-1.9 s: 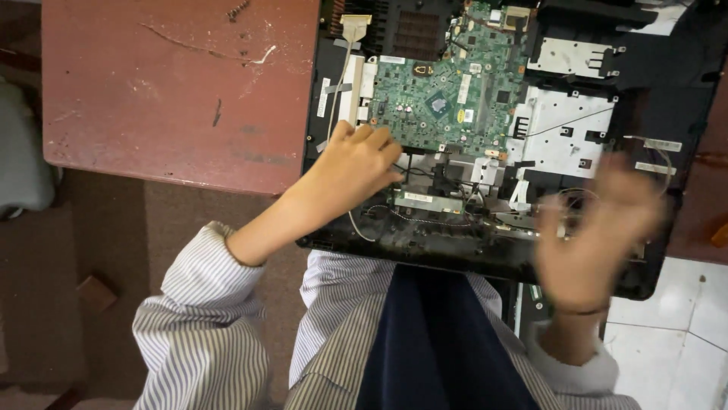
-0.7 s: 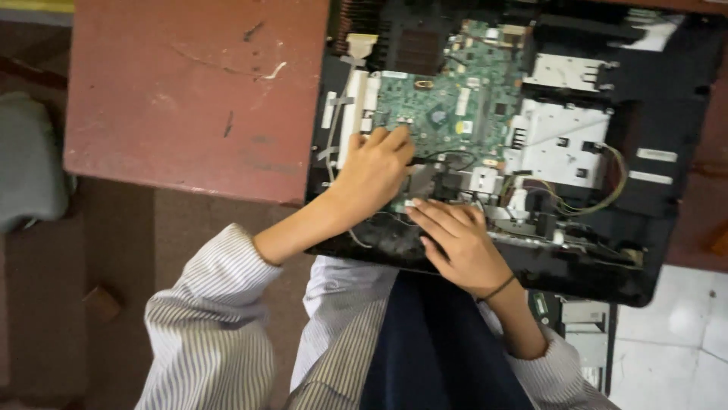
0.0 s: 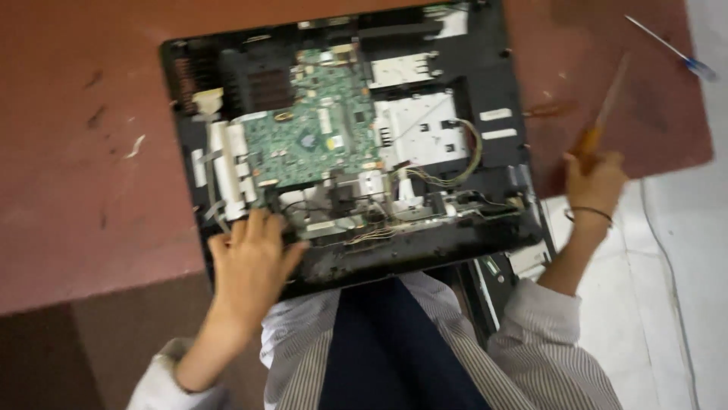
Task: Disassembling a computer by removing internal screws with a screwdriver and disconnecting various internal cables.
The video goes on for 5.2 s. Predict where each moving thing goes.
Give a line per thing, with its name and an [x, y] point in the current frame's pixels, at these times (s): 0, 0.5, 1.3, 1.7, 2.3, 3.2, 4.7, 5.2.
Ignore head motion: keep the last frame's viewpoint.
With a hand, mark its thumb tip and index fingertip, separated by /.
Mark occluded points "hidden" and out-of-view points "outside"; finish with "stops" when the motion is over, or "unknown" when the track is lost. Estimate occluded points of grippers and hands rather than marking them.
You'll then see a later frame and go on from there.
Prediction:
long screwdriver with orange handle: [595, 125] hidden hidden [415, 243] [480, 237] [471, 246] [383, 217] [366, 224]
gray display cable with flat connector: [213, 177] [213, 177] [160, 182] [174, 188] stops
thin multicolored wire bundle: [373, 236] [373, 236] [373, 236] [357, 240] [427, 245] [369, 257] stops
left hand: [303, 242]/[276, 229] [303, 261]/[275, 245] [249, 260]/[261, 236] [265, 240]/[272, 234] [295, 276]/[304, 246] [335, 231]/[338, 206] [371, 231]/[378, 202] [384, 221]/[355, 225]

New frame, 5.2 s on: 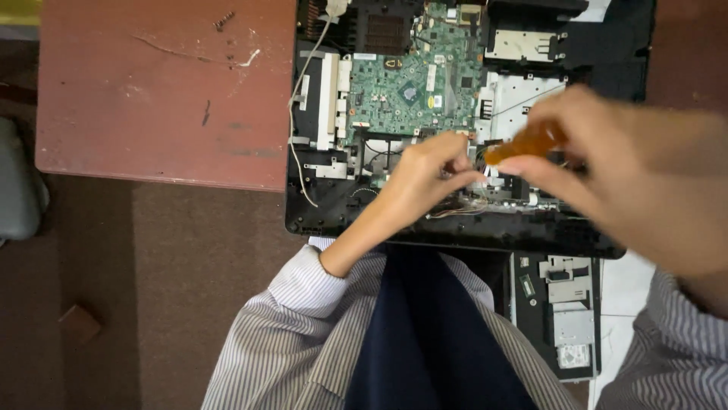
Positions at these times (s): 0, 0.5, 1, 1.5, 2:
long screwdriver with orange handle: [506, 151] [500, 174] [514, 191] [512, 176] [515, 168]
left hand: [483, 179]/[455, 175] [472, 188]/[459, 185] [487, 197]/[468, 181] [463, 186]/[465, 182] [466, 187]/[479, 177]
right hand: [512, 167]/[536, 129] [489, 204]/[524, 135] [473, 221]/[522, 121] [473, 183]/[506, 139] [533, 174]/[551, 136]

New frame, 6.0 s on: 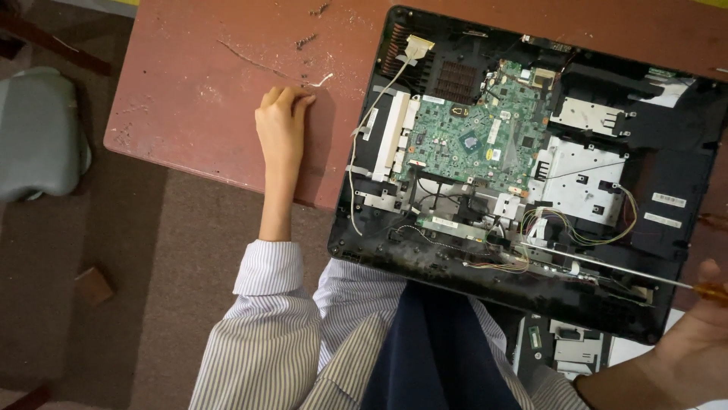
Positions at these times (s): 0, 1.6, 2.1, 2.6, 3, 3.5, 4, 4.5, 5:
long screwdriver with orange handle: hidden hidden hidden [672, 233] [545, 204] [529, 206] [528, 213] [534, 215] [491, 233]
left hand: [307, 98]/[307, 98] [294, 90]/[300, 88] [307, 91]/[306, 87] [270, 103]/[278, 98] [284, 111]/[292, 108] [289, 112]/[298, 112] [288, 114]/[297, 113] [293, 112]/[302, 111] [447, 232]/[442, 232]

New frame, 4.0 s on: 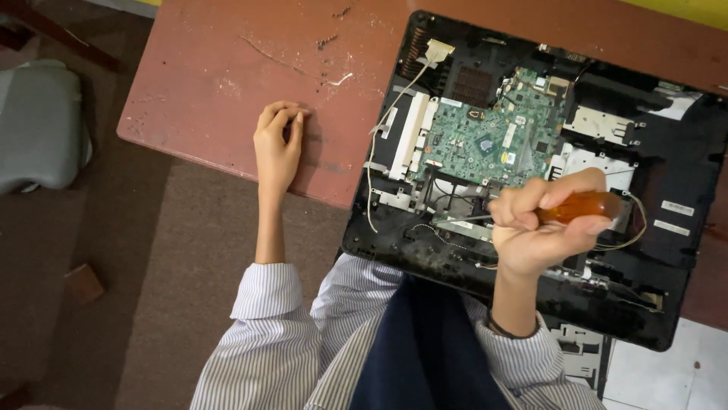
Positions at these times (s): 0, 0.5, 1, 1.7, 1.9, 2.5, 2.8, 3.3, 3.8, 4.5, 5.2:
long screwdriver with orange handle: [538, 213] [542, 217] [500, 233] [492, 236] [490, 237] [483, 239] [478, 233] [476, 236] [495, 230] [491, 233] [510, 206]
left hand: [298, 115]/[306, 115] [303, 113]/[311, 113] [453, 235]/[448, 234] [458, 234]/[459, 220] [445, 234]/[460, 220] [434, 225]/[445, 221] [450, 226]/[438, 220] [462, 229]/[438, 221] [452, 228]/[457, 223] [457, 225]/[447, 218] [442, 211]/[442, 197]
right hand: [600, 228]/[549, 203] [601, 237]/[549, 217] [483, 265]/[476, 249] [493, 263]/[488, 243] [498, 278]/[468, 261] [512, 269]/[465, 249] [453, 257]/[491, 208] [460, 279]/[482, 219] [478, 269]/[490, 195] [476, 261]/[477, 218] [499, 221]/[509, 191]

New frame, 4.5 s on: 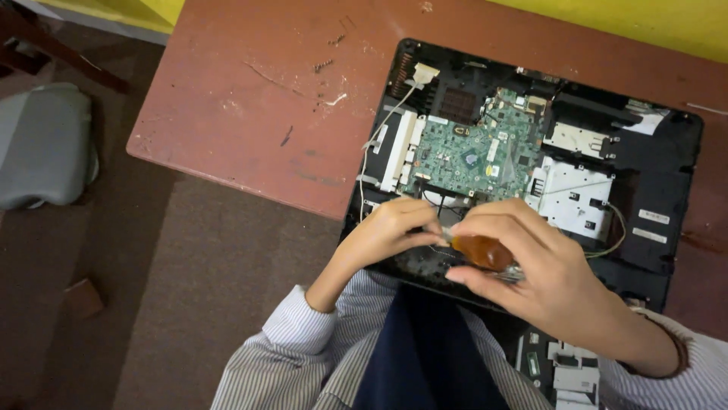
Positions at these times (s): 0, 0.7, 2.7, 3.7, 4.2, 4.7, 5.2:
long screwdriver with orange handle: [469, 246] [489, 221] hidden hidden hidden [581, 229] [504, 210]
left hand: [444, 239]/[434, 233] [429, 227]/[429, 213] [303, 123]/[297, 121] [308, 103]/[308, 101] [305, 123]/[307, 104] [299, 128]/[303, 107] [297, 124]/[296, 106]
right hand: [456, 273]/[455, 232] [479, 236]/[487, 207] unknown

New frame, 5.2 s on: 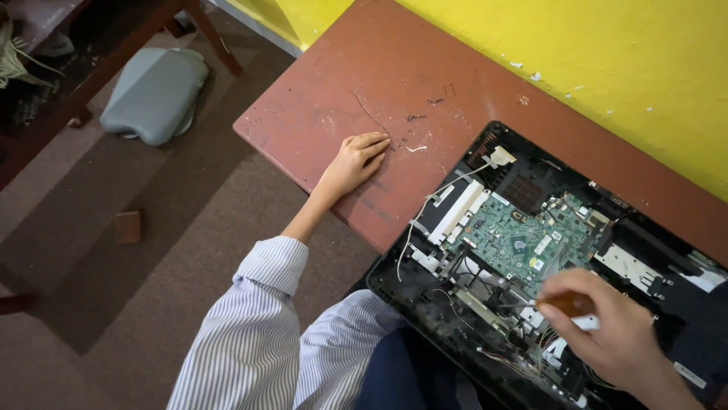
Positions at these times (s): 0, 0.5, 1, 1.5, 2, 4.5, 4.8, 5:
long screwdriver with orange handle: [554, 303] [564, 305] [562, 309] [560, 313] [577, 335] hidden hidden outside
left hand: [383, 155]/[389, 141] [380, 154]/[389, 139] [378, 154]/[387, 139] [377, 153]/[387, 139] [367, 146]/[386, 135] [499, 239]/[520, 243] [484, 242]/[502, 240] [473, 245]/[488, 239]
right hand: [547, 312]/[543, 297] [543, 301]/[544, 300] [541, 311]/[543, 312] [538, 316]/[540, 318] [616, 340]/[573, 352] unknown

